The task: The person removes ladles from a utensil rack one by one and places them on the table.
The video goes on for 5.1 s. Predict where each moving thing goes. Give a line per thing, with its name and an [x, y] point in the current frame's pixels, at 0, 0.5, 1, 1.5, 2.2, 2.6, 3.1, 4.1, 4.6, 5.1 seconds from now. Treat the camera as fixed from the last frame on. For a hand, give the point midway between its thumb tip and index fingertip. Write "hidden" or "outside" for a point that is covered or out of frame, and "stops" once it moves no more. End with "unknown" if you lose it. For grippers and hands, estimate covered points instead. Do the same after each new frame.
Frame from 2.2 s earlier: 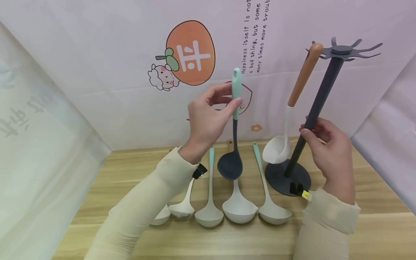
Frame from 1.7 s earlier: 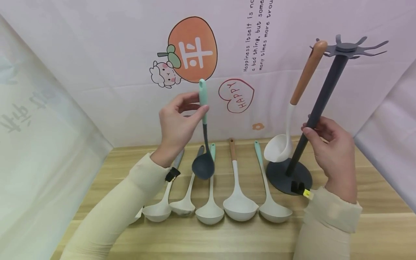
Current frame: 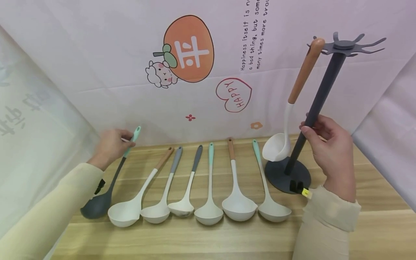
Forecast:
dark ladle with mint handle: [117, 175] [122, 179] [126, 184] [130, 185] [135, 179] stops
left hand: [138, 140] [147, 149] [154, 157] [157, 161] stops
right hand: [306, 124] [307, 123] [306, 124] [306, 123] [308, 124] [310, 128] [310, 127] [311, 125] [320, 125] [319, 124]

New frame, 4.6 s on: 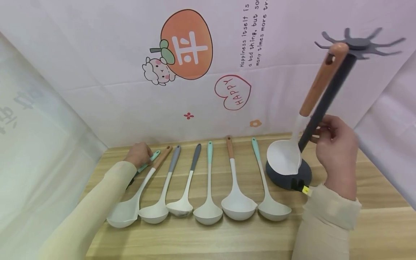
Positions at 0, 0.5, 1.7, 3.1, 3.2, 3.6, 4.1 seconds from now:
dark ladle with mint handle: [134, 178] [134, 178] [118, 189] stops
white ladle with thick wooden handle: [302, 119] [302, 119] [302, 119] [301, 111] [300, 111] [287, 113] [226, 136]
left hand: [155, 160] [155, 161] [263, 110] [328, 61] [327, 60] [310, 63] [257, 101]

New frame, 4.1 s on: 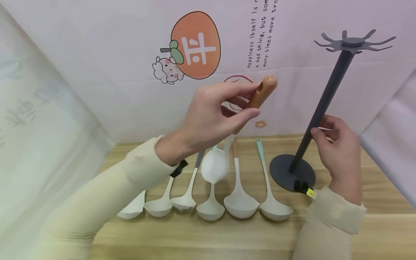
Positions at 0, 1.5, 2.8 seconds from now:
white ladle with thick wooden handle: [233, 134] [134, 239] [127, 228]
left hand: [263, 102] [199, 247] [183, 227]

